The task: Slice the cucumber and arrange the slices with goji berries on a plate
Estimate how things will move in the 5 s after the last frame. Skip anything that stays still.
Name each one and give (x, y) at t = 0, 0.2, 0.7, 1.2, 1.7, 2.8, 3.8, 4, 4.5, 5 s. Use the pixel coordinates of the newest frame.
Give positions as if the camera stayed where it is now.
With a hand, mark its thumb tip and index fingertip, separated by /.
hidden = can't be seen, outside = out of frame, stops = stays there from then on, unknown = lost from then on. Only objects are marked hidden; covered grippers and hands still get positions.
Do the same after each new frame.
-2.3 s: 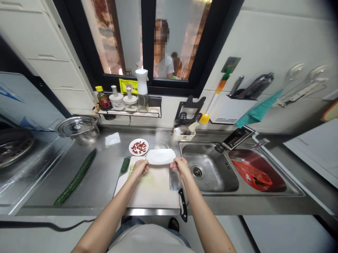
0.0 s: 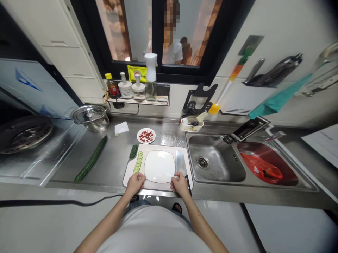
thin cucumber slice: (136, 172) (136, 172) (136, 172) (135, 173) (150, 163) (160, 159) (159, 156) stops
left hand: (144, 176)/(143, 179) (137, 172)/(136, 174) (134, 174)/(132, 172) (134, 174)/(133, 174) (150, 163)/(147, 164) (158, 157)/(160, 162) (160, 157)/(158, 160) (160, 157)/(158, 160) (158, 156)/(157, 158) (156, 156)/(156, 154)
right hand: (173, 178)/(174, 174) (175, 176)/(176, 172) (175, 175)/(174, 170) (175, 175)/(174, 170) (168, 166)/(167, 164) (163, 159)/(162, 160) (162, 158)/(161, 159) stops

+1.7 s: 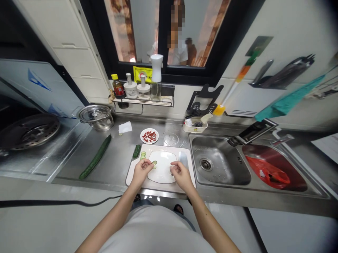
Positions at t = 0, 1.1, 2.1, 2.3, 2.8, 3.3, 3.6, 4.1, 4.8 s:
thin cucumber slice: (154, 163) (164, 159) (162, 156) stops
left hand: (154, 164)/(150, 164) (161, 157)/(163, 163) (163, 157)/(161, 160) (163, 157)/(161, 160) (161, 157)/(160, 158) (160, 156)/(159, 155) (159, 160)/(162, 159) stops
right hand: (172, 167)/(170, 165) (167, 160)/(165, 161) (165, 158)/(164, 160) (165, 158)/(164, 160) (165, 158)/(165, 159) (166, 159)/(163, 158) (164, 161)/(162, 160) stops

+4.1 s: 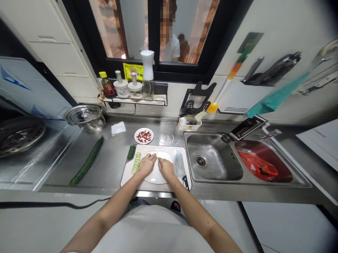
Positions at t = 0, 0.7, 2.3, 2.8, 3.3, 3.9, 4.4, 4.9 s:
thin cucumber slice: hidden hidden (134, 171) (134, 171) (142, 166) (155, 159) (155, 157) (154, 155)
left hand: (153, 161)/(158, 158) (154, 160)/(159, 158) (133, 171)/(130, 170) (134, 171)/(131, 171) (142, 165)/(139, 167) (155, 158)/(151, 157) (154, 156)/(155, 153) (156, 158)/(152, 149)
right hand: (159, 161)/(158, 160) (159, 161)/(159, 160) (163, 172)/(161, 172) unknown

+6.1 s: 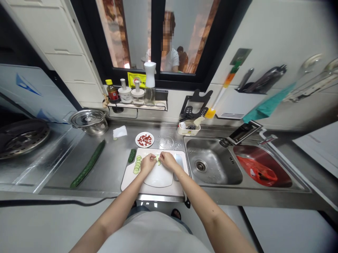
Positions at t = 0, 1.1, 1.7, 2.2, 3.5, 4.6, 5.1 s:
left hand: (155, 160)/(155, 158) (156, 162)/(157, 160) (156, 164)/(159, 161) (156, 165)/(159, 161) (151, 165)/(154, 162) (135, 172)/(133, 171) (136, 172)/(134, 170)
right hand: (161, 158)/(161, 159) (160, 158)/(160, 157) (162, 159)/(163, 158) (163, 159)/(163, 158) (165, 160)/(163, 159) (170, 169)/(168, 169) (169, 169)/(168, 169)

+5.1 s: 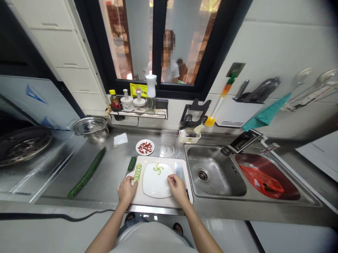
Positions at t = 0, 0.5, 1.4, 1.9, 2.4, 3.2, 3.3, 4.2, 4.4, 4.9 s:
thin cucumber slice: (135, 181) (140, 178) (154, 171) (157, 172) (160, 170) (167, 177) stops
right hand: (169, 178)/(168, 178) (169, 178)/(168, 179) (156, 171)/(156, 171) (161, 170)/(161, 172) (165, 174)/(164, 176) (170, 179)/(169, 182) (171, 179)/(170, 182) (170, 180)/(168, 177) stops

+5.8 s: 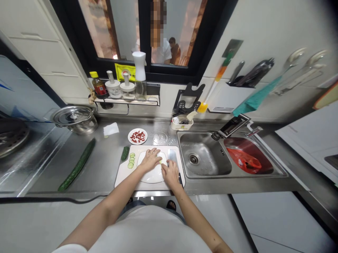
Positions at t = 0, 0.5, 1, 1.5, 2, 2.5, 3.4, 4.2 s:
thin cucumber slice: (130, 166) (130, 166) (130, 166) (130, 166) (130, 166) (130, 166) (131, 165) (135, 158)
left hand: (159, 162)/(161, 160) (158, 163)/(160, 162) (156, 167)/(162, 165) (156, 168)/(162, 165) (154, 166)/(159, 161) (132, 170)/(134, 167) (130, 167)/(128, 166) (135, 158)/(133, 159)

